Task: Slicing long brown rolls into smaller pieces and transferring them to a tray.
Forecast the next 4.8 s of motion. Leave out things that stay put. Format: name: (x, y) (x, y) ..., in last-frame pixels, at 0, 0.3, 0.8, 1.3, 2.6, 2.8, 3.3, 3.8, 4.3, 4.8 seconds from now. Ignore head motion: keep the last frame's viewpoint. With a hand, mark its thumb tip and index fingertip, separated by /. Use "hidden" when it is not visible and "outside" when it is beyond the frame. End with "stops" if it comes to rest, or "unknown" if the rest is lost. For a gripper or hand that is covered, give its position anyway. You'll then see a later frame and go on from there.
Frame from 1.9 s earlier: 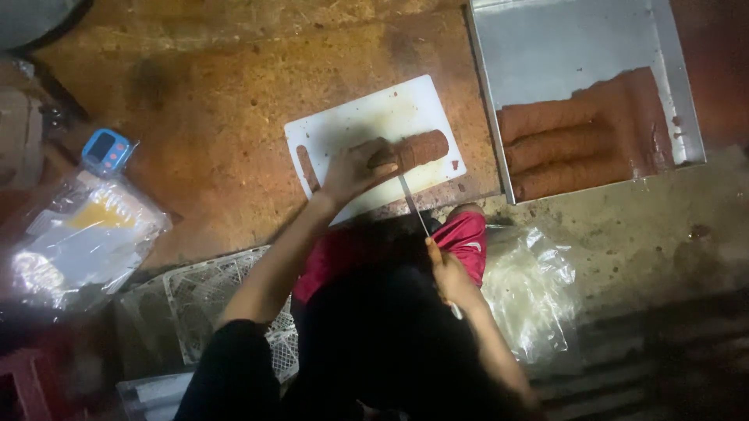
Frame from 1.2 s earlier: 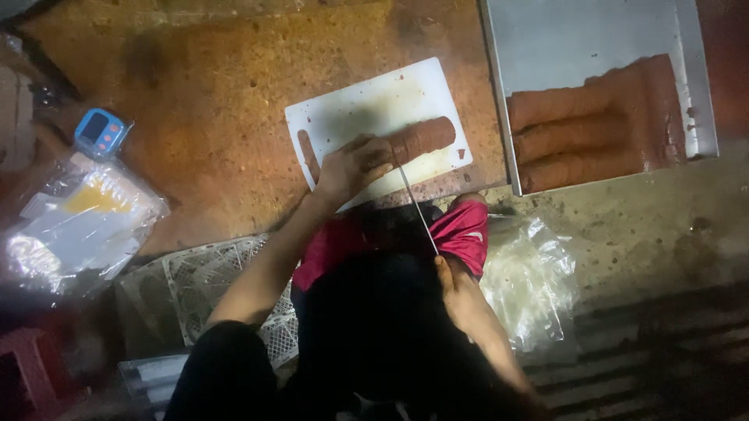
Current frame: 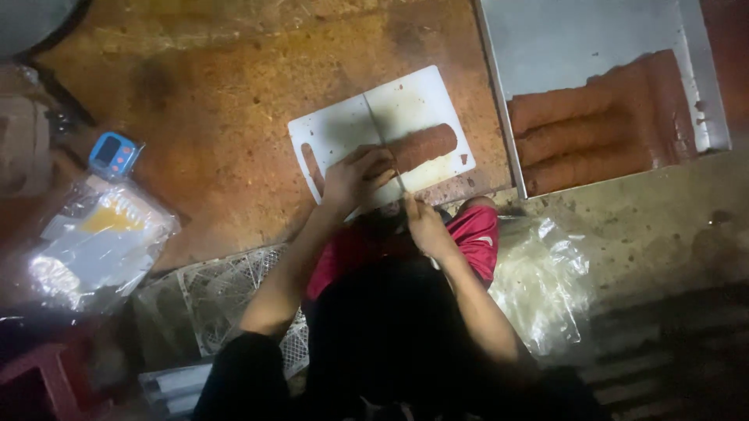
long knife with white handle: (398, 177) (431, 239) (418, 241) (413, 224) (420, 252) (416, 251) (390, 208) (368, 179) (410, 239) (427, 256)
left hand: (392, 176)/(389, 161) (379, 187)/(373, 161) (381, 184)/(378, 165) (382, 180)/(379, 161) (369, 191)/(367, 166) (373, 191)/(368, 172) (370, 186)/(367, 162) (376, 187)/(372, 169) (374, 193)/(369, 169) (350, 204)/(344, 171)
right hand: (404, 194)/(401, 210) (437, 260)/(438, 277) (428, 261)/(424, 268) (428, 253)/(421, 242) (421, 272)/(427, 279) (423, 264)/(421, 283) (397, 228)/(394, 229) (377, 195)/(384, 229) (416, 258)/(433, 292) (441, 276)/(460, 306)

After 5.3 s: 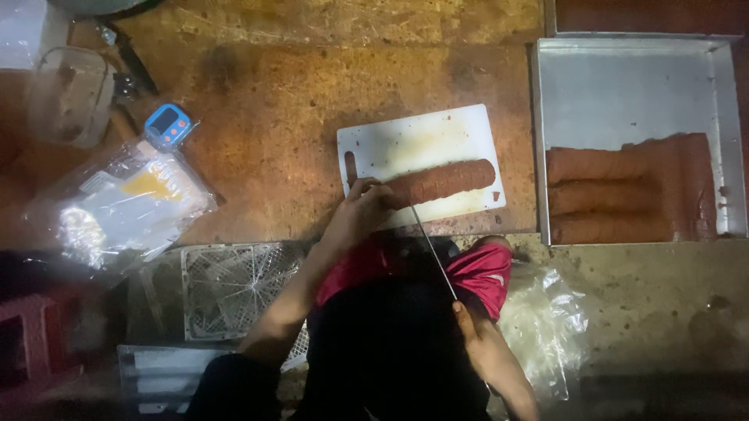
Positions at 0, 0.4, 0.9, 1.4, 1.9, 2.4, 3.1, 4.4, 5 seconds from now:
long knife with white handle: (447, 281) (444, 283) (441, 292) (438, 290) (408, 237) (412, 242) (419, 257) (391, 220) (501, 178)
left hand: (392, 213)/(391, 192) (388, 213)/(392, 194) (390, 212)/(394, 197) (384, 217)/(393, 194) (379, 208)/(390, 192) (389, 211)/(394, 194) (390, 210)/(390, 193) (388, 209)/(385, 196) (400, 204)/(395, 168)
right hand: (458, 304)/(459, 335) (454, 304)/(453, 332) (448, 312)/(447, 341) (447, 310)/(439, 320) (410, 251)/(408, 261) (412, 252)/(412, 263) (425, 274)/(419, 276) (396, 225)/(388, 233) (494, 215)/(501, 220)

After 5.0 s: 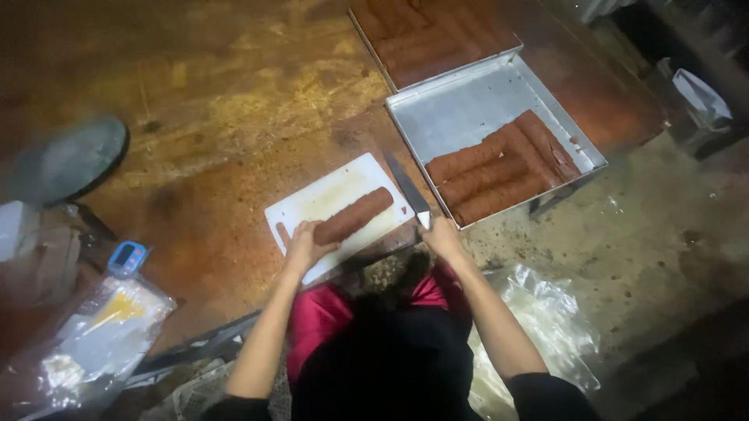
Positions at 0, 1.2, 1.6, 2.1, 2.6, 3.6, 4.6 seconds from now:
long knife with white handle: (415, 201) (405, 189) stops
left hand: (338, 249)/(324, 223) (338, 250)/(314, 220) (343, 249)/(332, 221) (348, 245)/(337, 219) (347, 243)/(336, 218) (175, 252)/(160, 251) (178, 257)/(160, 259)
right hand: (418, 229)/(429, 232) (376, 225)/(370, 191) (371, 230)/(372, 199) (377, 228)/(382, 195) (383, 225)/(397, 182) (392, 226)/(403, 186) (386, 223)/(395, 182)

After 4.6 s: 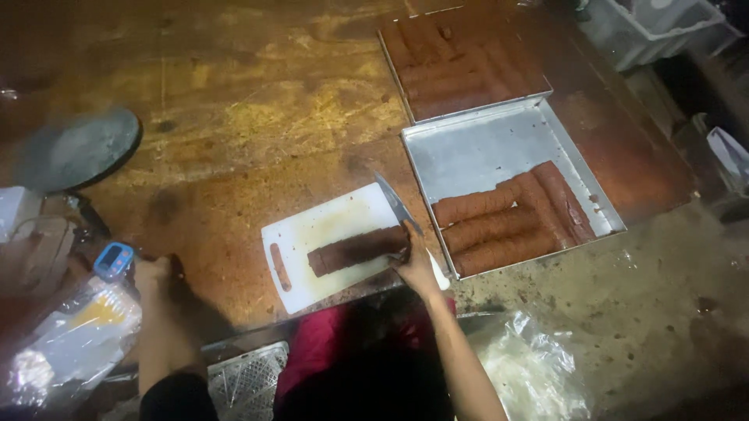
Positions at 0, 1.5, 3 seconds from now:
long brown roll: (358, 250) (360, 253) (593, 196)
left hand: (175, 267)/(157, 265) (176, 262)/(157, 256) (555, 162)/(557, 148)
right hand: (391, 263)/(406, 222) (391, 263)/(406, 220) (606, 230)/(629, 225)

